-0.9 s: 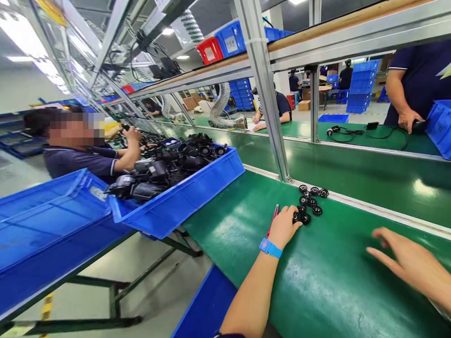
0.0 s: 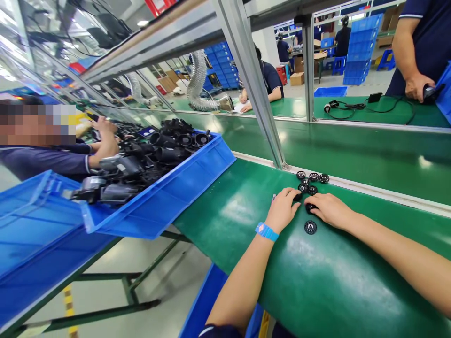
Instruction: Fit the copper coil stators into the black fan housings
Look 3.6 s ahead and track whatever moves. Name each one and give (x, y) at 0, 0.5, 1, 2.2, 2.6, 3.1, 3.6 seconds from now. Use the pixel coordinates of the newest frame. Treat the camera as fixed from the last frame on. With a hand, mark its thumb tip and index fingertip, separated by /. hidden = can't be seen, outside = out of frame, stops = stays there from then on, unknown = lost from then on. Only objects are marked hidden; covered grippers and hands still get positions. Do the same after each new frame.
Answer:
black round fan wheel: (311, 207) (326, 266) stops
black round fan wheel: (298, 197) (306, 211) (322, 232) stops
black round fan wheel: (302, 188) (302, 188) (302, 188) (305, 203) (314, 215) (320, 228) (320, 228)
black round fan wheel: (314, 177) (314, 177) (314, 177) (332, 214) (332, 217) (333, 228) (333, 230)
black round fan wheel: (312, 190) (312, 190) (312, 190) (312, 190) (312, 190) (312, 190) (321, 193)
left hand: (298, 203)/(301, 195) (305, 205)/(305, 202) (306, 203)/(316, 201) (304, 196)/(307, 196) (313, 207)/(318, 208) (315, 205)/(318, 204) (310, 187)/(308, 181)
right hand: (307, 214)/(306, 204) (329, 225)/(324, 214) (328, 241)/(322, 231) (327, 210)/(325, 204) (327, 216)/(324, 209) (326, 215)/(324, 209) (315, 197)/(315, 189)

